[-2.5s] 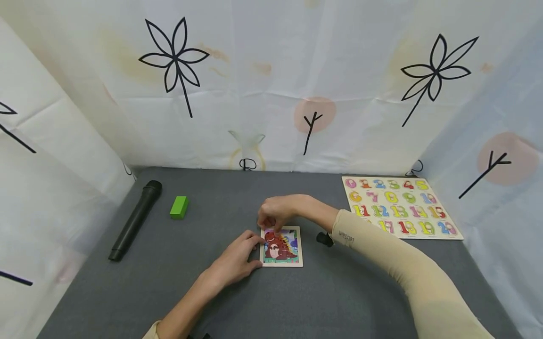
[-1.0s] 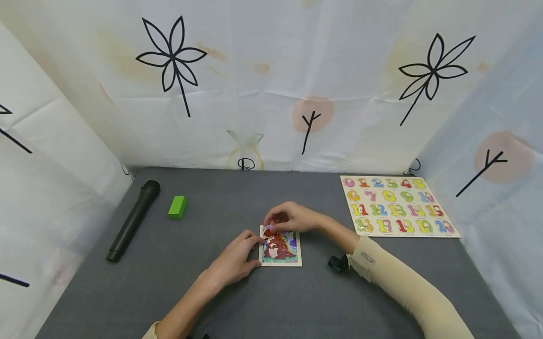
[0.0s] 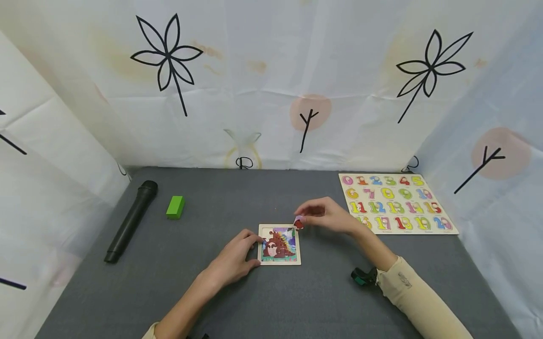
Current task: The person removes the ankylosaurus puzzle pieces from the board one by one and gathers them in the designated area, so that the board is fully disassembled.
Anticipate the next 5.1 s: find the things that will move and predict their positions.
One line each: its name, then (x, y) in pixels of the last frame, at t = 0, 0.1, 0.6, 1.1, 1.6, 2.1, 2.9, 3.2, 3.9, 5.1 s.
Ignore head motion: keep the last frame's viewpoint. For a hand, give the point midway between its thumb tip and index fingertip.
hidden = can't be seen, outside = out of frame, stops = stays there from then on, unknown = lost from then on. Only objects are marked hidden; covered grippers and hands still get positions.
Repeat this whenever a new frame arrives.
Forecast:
purple and red-brown corner puzzle piece: (299, 222) (303, 222) (313, 222) stops
purple and orange-brown edge puzzle piece: (278, 233) (278, 233) (278, 233) (278, 233) (278, 233) (278, 233) (277, 232) (277, 230) (279, 230) (325, 220)
right hand: (298, 219) (301, 219) (309, 218) (310, 217) (309, 212) (284, 226) (271, 236) (271, 236) (272, 232) (320, 220)

